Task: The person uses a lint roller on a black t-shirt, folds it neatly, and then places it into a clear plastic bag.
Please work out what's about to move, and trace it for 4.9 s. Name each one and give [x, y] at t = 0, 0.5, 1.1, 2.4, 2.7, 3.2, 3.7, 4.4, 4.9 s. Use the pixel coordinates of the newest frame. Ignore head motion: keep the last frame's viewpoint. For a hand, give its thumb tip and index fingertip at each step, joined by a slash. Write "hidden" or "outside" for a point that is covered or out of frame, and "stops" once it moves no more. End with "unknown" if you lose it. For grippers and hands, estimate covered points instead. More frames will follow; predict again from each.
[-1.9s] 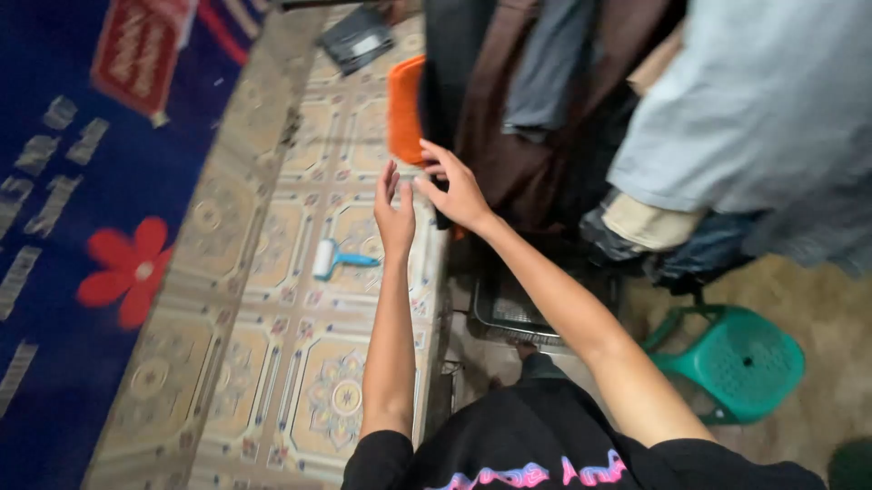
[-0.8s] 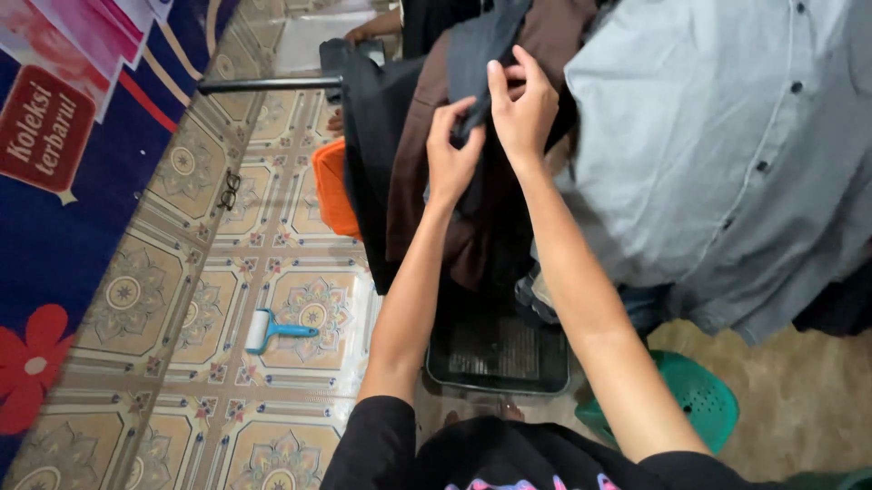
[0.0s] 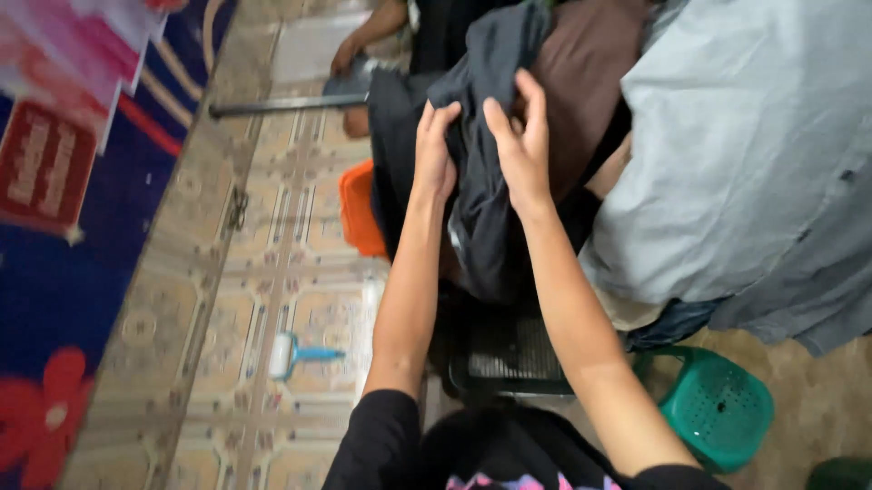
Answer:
black t-shirt: [480, 150] [306, 304] outside outside outside outside outside outside outside
left hand: [453, 112]/[461, 93] [329, 207]/[349, 183] [153, 446]/[148, 429] outside outside [356, 475]/[349, 464] [306, 471]/[289, 465] outside outside
right hand: [490, 110]/[511, 76] [400, 186]/[394, 147] [225, 348]/[216, 341] [230, 408]/[204, 413] [305, 434]/[291, 436] [314, 421]/[318, 387] [293, 432]/[281, 440] [319, 435]/[316, 429] [349, 445]/[327, 441]

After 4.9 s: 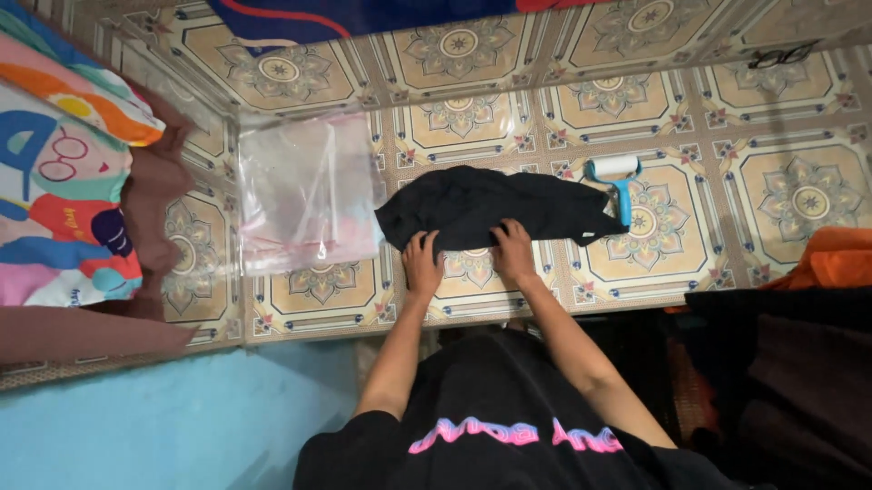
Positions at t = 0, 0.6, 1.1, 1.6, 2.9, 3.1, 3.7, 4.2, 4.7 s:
black t-shirt: [490, 206] [484, 203] [479, 182] [469, 148] [469, 172] [470, 173] [467, 188] [474, 212] [478, 241]
left hand: [443, 255]/[439, 231] [451, 240]/[453, 215] [397, 210]/[402, 186] [394, 203]/[399, 179] [454, 211]/[450, 200] [457, 215]/[445, 211] [463, 235]/[465, 217] [443, 234]/[436, 221] [442, 218]/[440, 208]
right hand: [495, 250]/[490, 229] [519, 211]/[508, 203] [566, 172]/[557, 156] [586, 171]/[569, 147] [504, 207]/[504, 191] [509, 212]/[514, 195] [483, 232]/[488, 200] [497, 216]/[502, 188] [505, 190]/[503, 180]

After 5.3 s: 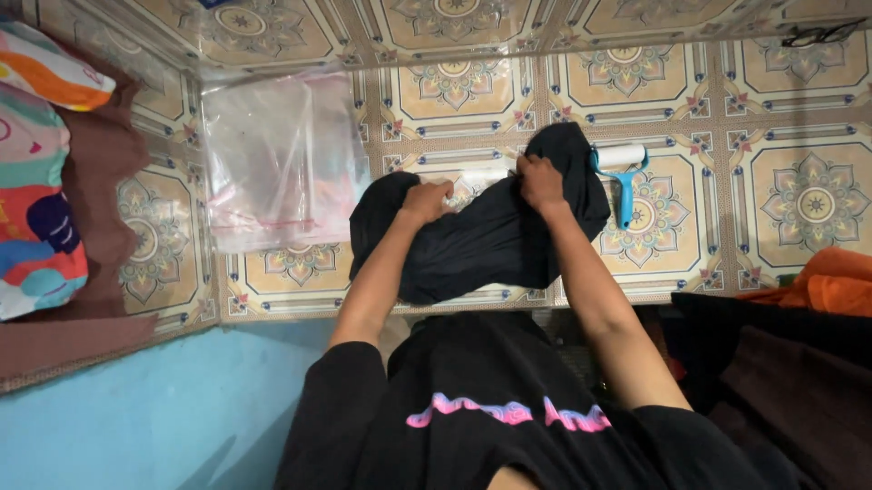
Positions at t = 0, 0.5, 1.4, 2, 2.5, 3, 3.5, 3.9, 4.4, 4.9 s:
black t-shirt: [484, 242] [480, 239] [491, 167] [480, 186] [487, 210] [485, 216] [484, 227] [489, 231] [491, 242] [497, 185]
blue-handled lint roller: [623, 174] [623, 174] [623, 174] [623, 174] [625, 176] [493, 148] [536, 153] [549, 165] [577, 176] [577, 147]
left hand: [451, 209]/[447, 197] [435, 201]/[428, 203] [434, 209]/[437, 211] [439, 230]/[423, 202] [477, 221]/[472, 191] [439, 188]/[436, 173] [436, 189]/[448, 175] [425, 186]/[429, 185] [432, 209]/[421, 210] [453, 185]/[444, 155]
right hand: [527, 177]/[523, 171] [537, 186]/[531, 184] [566, 225]/[557, 220] [521, 213]/[536, 194] [617, 196]/[647, 187] [495, 167]/[505, 154] [536, 175]/[545, 165] [550, 187]/[563, 171] [572, 198]/[589, 189] [556, 168]/[590, 151]

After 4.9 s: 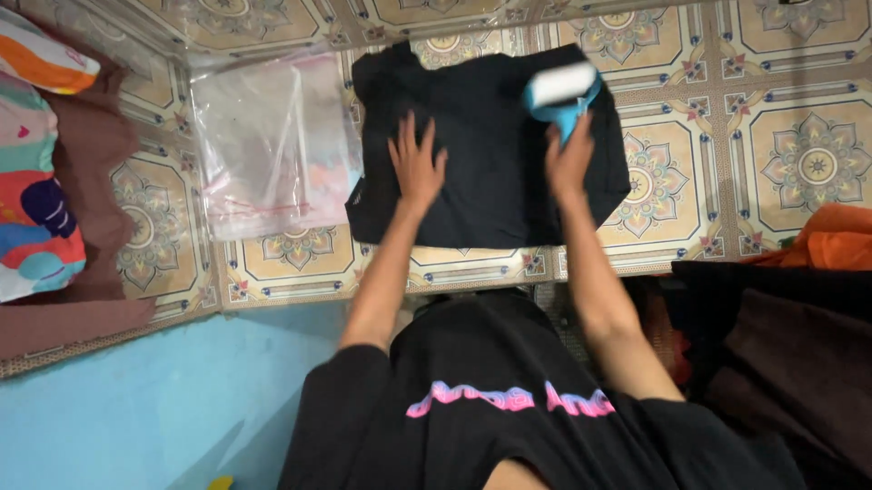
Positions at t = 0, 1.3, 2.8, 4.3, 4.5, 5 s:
blue-handled lint roller: [564, 102] [461, 173] [387, 138] [457, 116] [441, 98] [519, 147]
left hand: [444, 153]/[433, 122] [373, 177]/[372, 166] [415, 221]/[388, 198] [450, 171]/[422, 136] [455, 173]/[422, 137] [456, 177]/[425, 139]
right hand: [547, 128]/[580, 108] [476, 186]/[487, 176] [416, 152]/[418, 138] [478, 141]/[475, 120] [464, 119]/[458, 98] [527, 180]/[532, 159]

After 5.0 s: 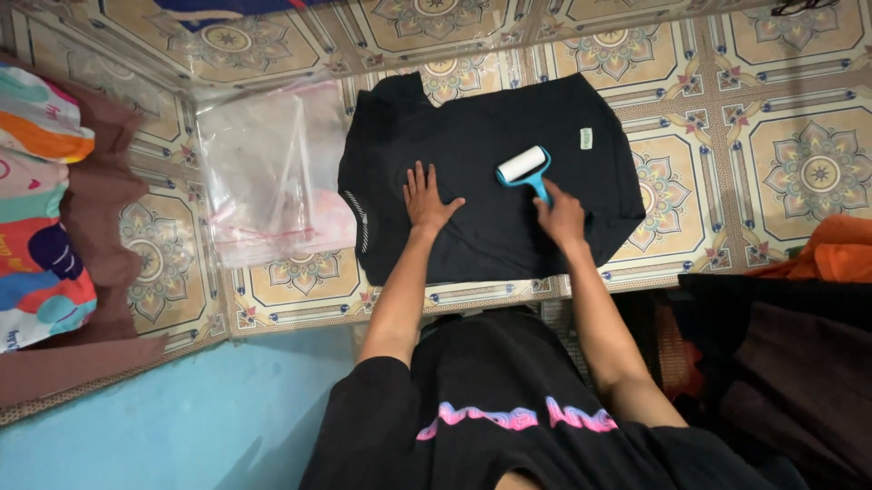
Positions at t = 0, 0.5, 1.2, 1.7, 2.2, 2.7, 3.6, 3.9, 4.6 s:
blue-handled lint roller: [529, 174] [507, 127] [515, 100] [556, 177] [571, 137] [579, 151] [591, 212] [571, 201] [587, 224]
left hand: [464, 201]/[432, 165] [483, 207]/[472, 173] [477, 208]/[465, 171] [509, 213]/[514, 187] [525, 228]/[523, 193] [541, 259]/[532, 248] [516, 274]/[513, 257] [500, 268]/[500, 262] [482, 285]/[477, 279]
right hand: [536, 203]/[540, 182] [507, 153]/[515, 140] [518, 126]/[523, 102] [555, 207]/[563, 189] [568, 166]/[577, 147] [573, 179]/[586, 163] [578, 239]/[591, 228] [563, 231]/[579, 217] [590, 254]/[599, 235]

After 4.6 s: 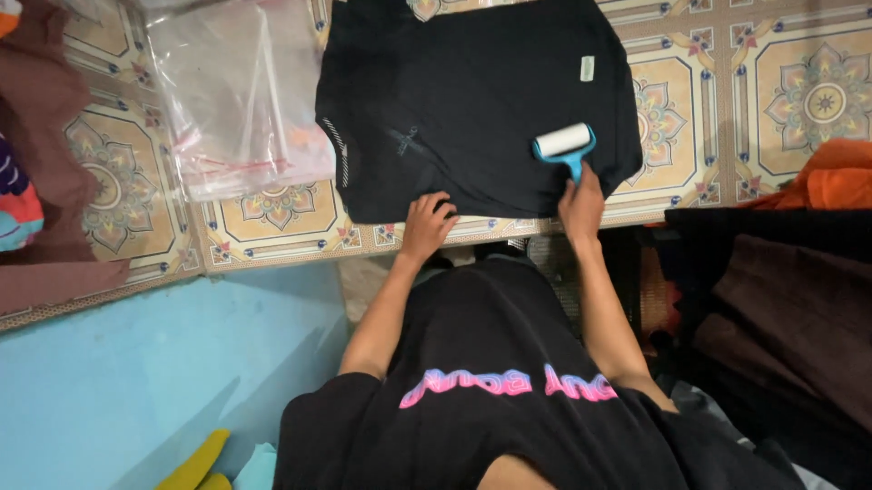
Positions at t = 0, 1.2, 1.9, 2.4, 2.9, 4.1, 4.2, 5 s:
black t-shirt: [477, 109] [456, 103] [447, 104] [434, 89] [455, 94] [448, 94] [443, 93] [440, 101]
blue-handled lint roller: [568, 151] [439, 138] [358, 101] [335, 48] [432, 130] [435, 142] [416, 142] [405, 158]
left hand: [458, 216]/[452, 211] [359, 185]/[339, 176] [358, 173]/[342, 170] [345, 206]/[339, 197] [382, 152]/[378, 124] [340, 168]/[340, 178] [339, 157]/[340, 169] [364, 208]/[342, 210]
right hand: [569, 183]/[579, 163] [471, 154]/[462, 136] [381, 99]/[379, 88] [369, 59]/[359, 42] [457, 144]/[454, 127] [463, 147]/[457, 136] [442, 142]/[436, 133] [434, 167]/[428, 154]

